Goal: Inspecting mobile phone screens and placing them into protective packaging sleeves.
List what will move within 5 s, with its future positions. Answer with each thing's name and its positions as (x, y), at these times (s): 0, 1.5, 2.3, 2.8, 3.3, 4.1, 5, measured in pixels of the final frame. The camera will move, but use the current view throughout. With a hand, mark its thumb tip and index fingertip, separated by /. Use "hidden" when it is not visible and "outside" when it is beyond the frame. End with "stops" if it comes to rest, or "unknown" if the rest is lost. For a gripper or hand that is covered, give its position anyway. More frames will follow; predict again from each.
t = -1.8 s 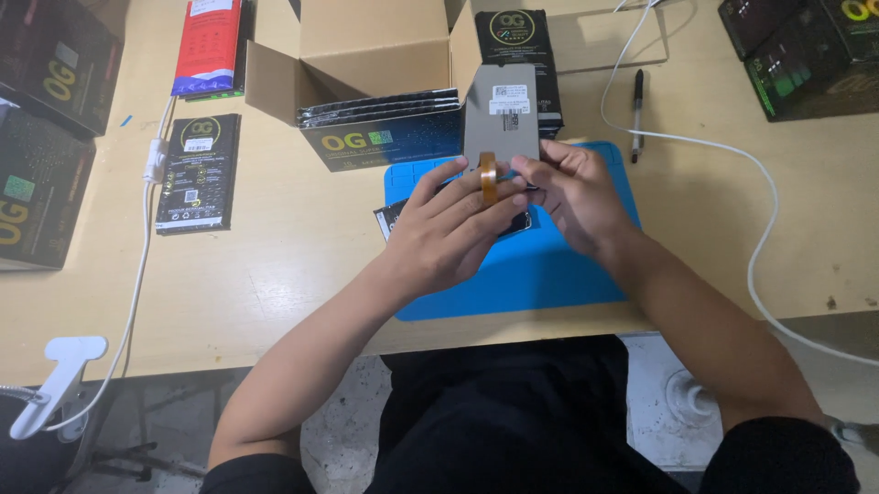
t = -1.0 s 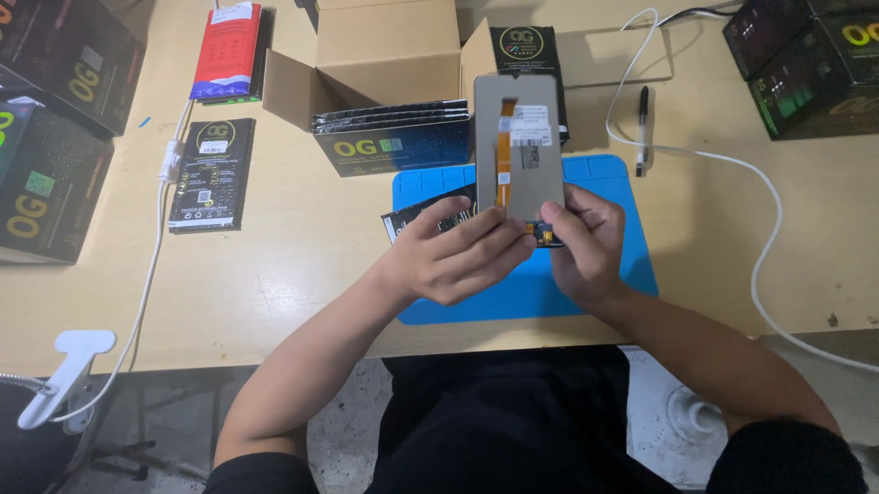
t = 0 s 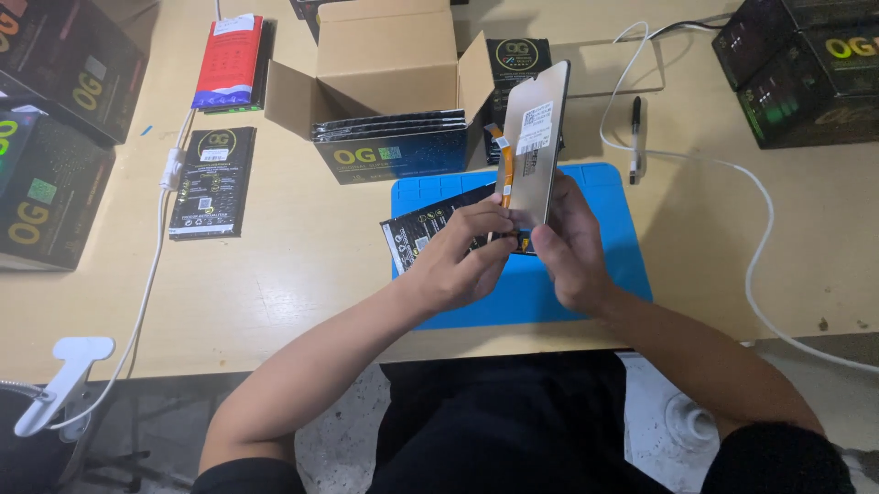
phone screen with orange flex cable: (533, 151) (481, 162) (518, 237) (495, 273) (501, 264) (548, 153) (493, 139)
left hand: (509, 237)/(517, 237) (450, 183)/(448, 144) (494, 233)/(523, 203) (472, 221)/(505, 239) (494, 233)/(514, 246) (469, 188)/(458, 162) (455, 172)/(449, 121)
right hand: (540, 226)/(524, 198) (500, 212)/(515, 142) (543, 215)/(555, 138) (486, 311)/(492, 311) (485, 320)/(486, 293) (601, 142)/(601, 126) (567, 130)/(574, 124)

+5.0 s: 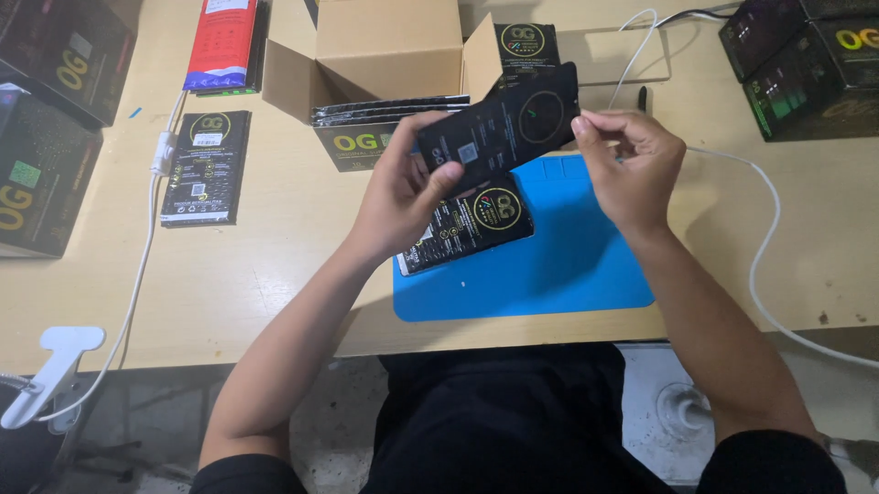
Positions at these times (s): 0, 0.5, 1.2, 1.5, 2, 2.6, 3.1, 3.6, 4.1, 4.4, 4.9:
phone screen with orange flex cable: (500, 129) (490, 123) (491, 106) (486, 108) (458, 154) (449, 124) (488, 208) (492, 191) (494, 183) stops
left hand: (461, 162)/(455, 109) (464, 170)/(450, 110) (464, 184)/(451, 108) (454, 183)/(444, 104) (409, 191)/(417, 133) (415, 178)/(422, 122) (447, 189)/(471, 190) (434, 156)/(461, 162) (423, 166)/(444, 184) (443, 179)/(457, 197) (436, 163)/(453, 184)
right hand: (574, 121)/(582, 115) (492, 227)/(490, 234) (591, 124)/(593, 119) (605, 134)/(597, 132) (546, 227)/(545, 228) (541, 160)/(549, 163) (577, 136)/(562, 145) (570, 168)/(571, 176) (587, 148)/(577, 155) (591, 138)/(580, 140) (582, 152)/(577, 159)

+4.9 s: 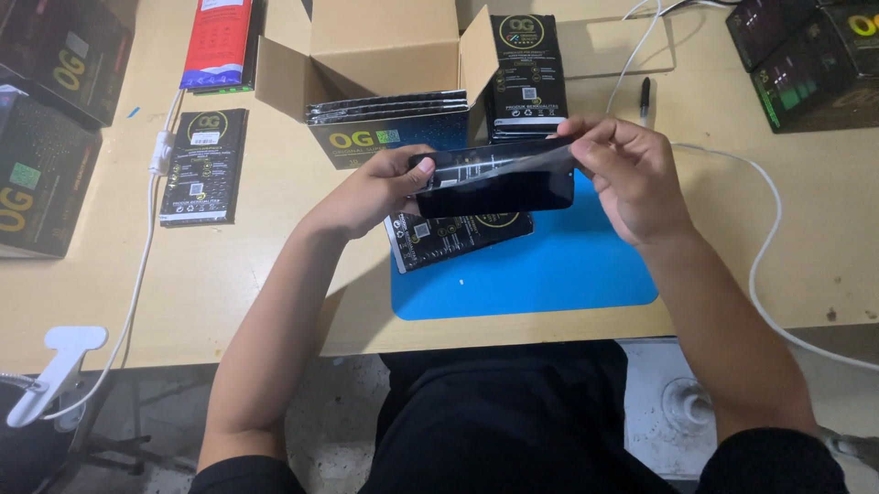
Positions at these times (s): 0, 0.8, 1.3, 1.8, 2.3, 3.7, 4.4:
phone screen with orange flex cable: (493, 180) (485, 190) (482, 172) (486, 156) (492, 143) (578, 102) (578, 104)
black OG packaging sleeve: (457, 231) (457, 231) (457, 231) (457, 231) (457, 231) (461, 212) (456, 175)
left hand: (432, 159)/(450, 180) (438, 166)/(448, 196) (445, 161)/(457, 182) (442, 153)/(460, 150) (449, 156)/(476, 143) (498, 251)/(485, 167) (503, 214)/(458, 117)
right hand: (581, 146)/(577, 153) (566, 138)/(565, 143) (592, 135)/(594, 147) (583, 121)/(581, 132) (483, 218)/(468, 187) (612, 90)/(625, 71) (616, 99)/(669, 55)

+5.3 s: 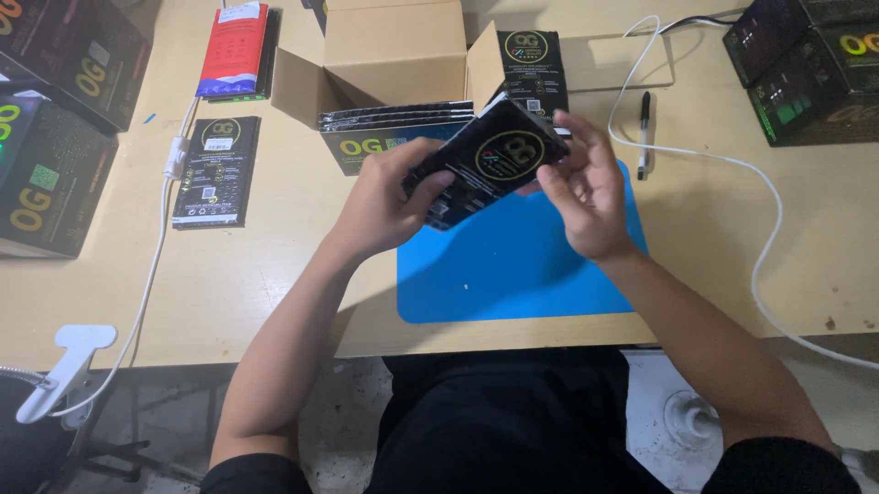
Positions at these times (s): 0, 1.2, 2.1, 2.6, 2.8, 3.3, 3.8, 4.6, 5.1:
black OG packaging sleeve: (481, 165) (559, 75) (537, 81) stops
black OG packaging sleeve: hidden hidden (490, 181) (482, 179) (489, 188) (478, 195) (457, 204) stops
phone screen with orange flex cable: hidden hidden hidden hidden hidden (633, 118) (552, 197) (512, 135) (517, 122)
left hand: (452, 176)/(461, 155) (414, 112)/(404, 80) (516, 233)/(469, 126) (478, 220)/(498, 139) (477, 226)/(510, 149) (492, 240)/(484, 149) (496, 215)/(520, 175) (513, 231)/(500, 184) (506, 211)/(526, 222)
right hand: (546, 169)/(559, 116) (599, 104)/(595, 98) (516, 249)/(523, 186) (543, 184)/(538, 169) (534, 205)/(527, 191) (720, 73)/(690, 91) (585, 146)/(578, 166) (525, 198)/(528, 190) (531, 176)/(521, 173)

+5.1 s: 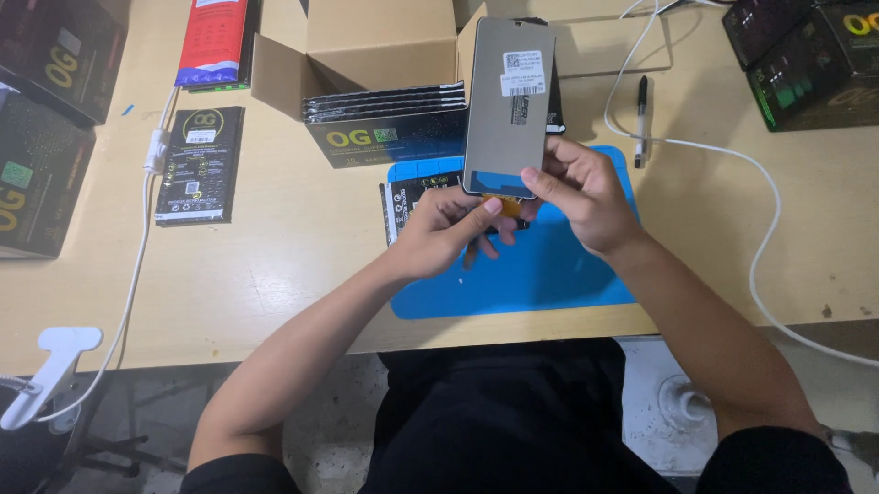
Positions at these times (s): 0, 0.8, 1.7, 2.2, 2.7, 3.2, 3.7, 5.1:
phone screen with orange flex cable: (508, 110) (526, 97) (576, 70) (553, 88) (579, 77) (528, 112) (508, 108) (523, 92)
left hand: (498, 203)/(519, 214) (509, 208)/(509, 203) (501, 227)/(506, 208) (505, 219)/(505, 202) (513, 234)/(515, 226) (503, 209)/(493, 197) (498, 209)/(504, 222) (488, 198)/(504, 212)
right hand: (523, 166)/(514, 163) (508, 175)/(510, 161) (570, 122)/(563, 110) (550, 141)/(542, 144) (576, 122)/(565, 124) (518, 196)/(527, 182) (525, 170)/(512, 160) (529, 164)/(522, 137)

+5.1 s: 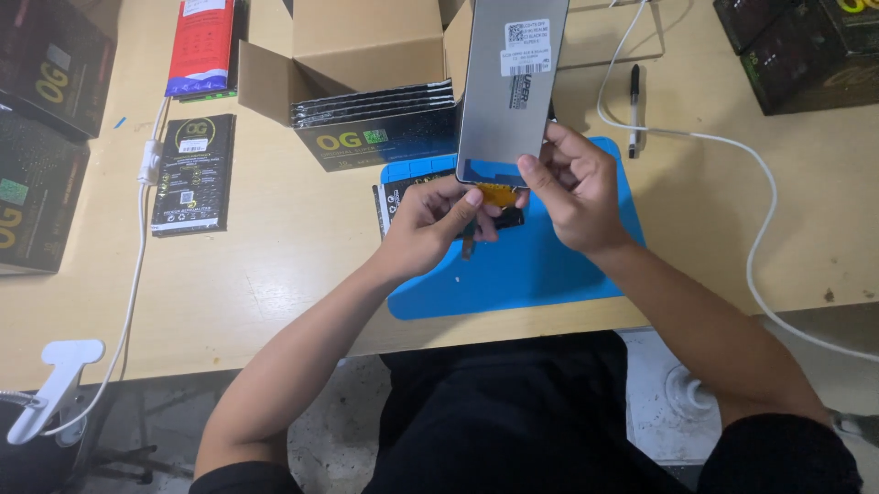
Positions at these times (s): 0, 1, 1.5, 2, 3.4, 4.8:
phone screen with orange flex cable: (511, 85) (557, 65) (481, 119) (494, 215) (464, 165) (481, 207)
left hand: (480, 195)/(497, 208) (499, 226)/(519, 226) (492, 204)/(516, 201) (487, 211)/(505, 204) (480, 204)/(466, 196) (471, 202)/(462, 131)
right hand: (520, 158)/(513, 131) (568, 107)/(563, 101) (516, 159)/(496, 145) (507, 188)/(471, 217) (473, 279)/(477, 139) (474, 265)/(495, 137)

